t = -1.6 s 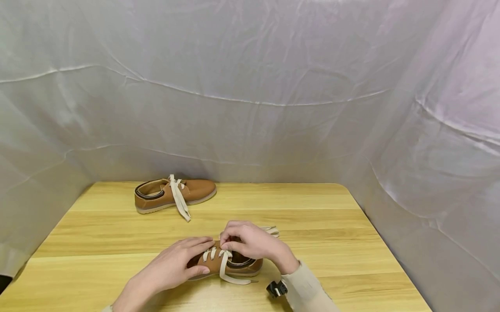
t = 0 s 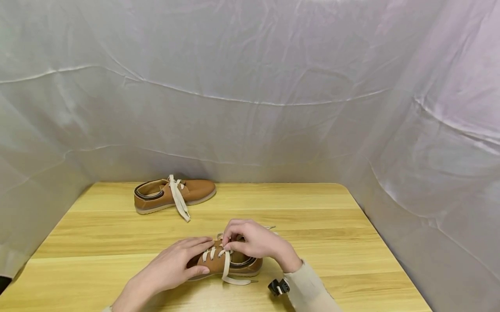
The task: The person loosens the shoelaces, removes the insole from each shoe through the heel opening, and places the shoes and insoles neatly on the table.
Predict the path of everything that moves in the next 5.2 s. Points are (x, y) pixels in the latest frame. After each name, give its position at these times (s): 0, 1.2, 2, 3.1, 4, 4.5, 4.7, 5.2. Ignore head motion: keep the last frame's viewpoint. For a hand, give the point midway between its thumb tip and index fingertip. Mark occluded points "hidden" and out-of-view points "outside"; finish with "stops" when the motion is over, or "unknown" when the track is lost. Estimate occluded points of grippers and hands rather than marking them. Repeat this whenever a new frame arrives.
right hand: (225, 248) (218, 243) (225, 235) (220, 242) (224, 228) (220, 230) (216, 235) (220, 241)

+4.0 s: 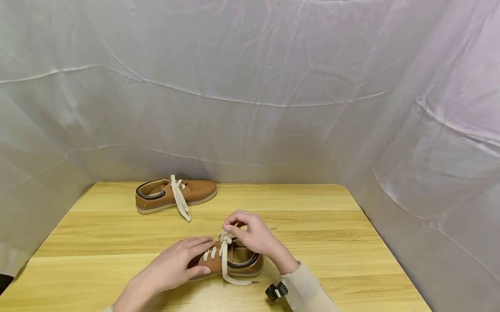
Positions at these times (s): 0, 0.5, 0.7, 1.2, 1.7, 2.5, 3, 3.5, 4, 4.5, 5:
right hand: (225, 228) (221, 231) (217, 235) (221, 242) (227, 225) (225, 222) (220, 239) (222, 239) (229, 223) (230, 222) (220, 233)

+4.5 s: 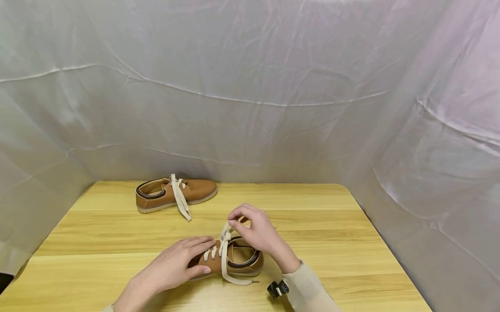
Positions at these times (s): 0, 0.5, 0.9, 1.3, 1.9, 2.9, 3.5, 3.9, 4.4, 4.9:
right hand: (230, 221) (221, 233) (222, 237) (224, 234) (232, 218) (225, 235) (227, 232) (235, 220) (235, 223) (229, 227)

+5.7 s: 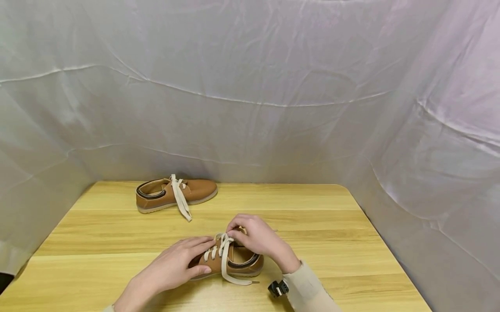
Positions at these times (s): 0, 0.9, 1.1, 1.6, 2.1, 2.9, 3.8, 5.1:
right hand: (229, 233) (239, 224) (236, 225) (228, 235) (231, 232) (245, 219) (240, 223) (233, 229)

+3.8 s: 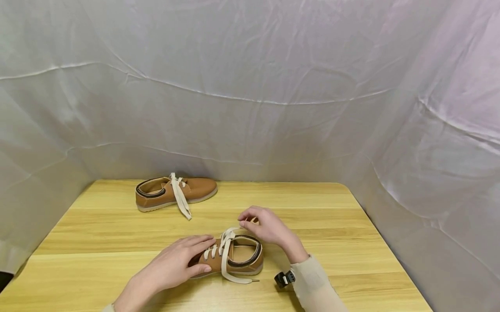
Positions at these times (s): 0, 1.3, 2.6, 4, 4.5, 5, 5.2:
right hand: (240, 222) (233, 228) (246, 225) (231, 232) (237, 225) (245, 216) (247, 218)

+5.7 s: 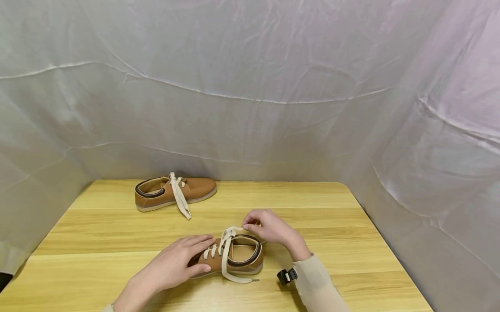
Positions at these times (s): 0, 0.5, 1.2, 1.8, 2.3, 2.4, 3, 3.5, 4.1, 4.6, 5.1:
right hand: (245, 227) (235, 222) (231, 231) (235, 225) (240, 220) (241, 219) (249, 212) (257, 207) (262, 214) (260, 223) (245, 231)

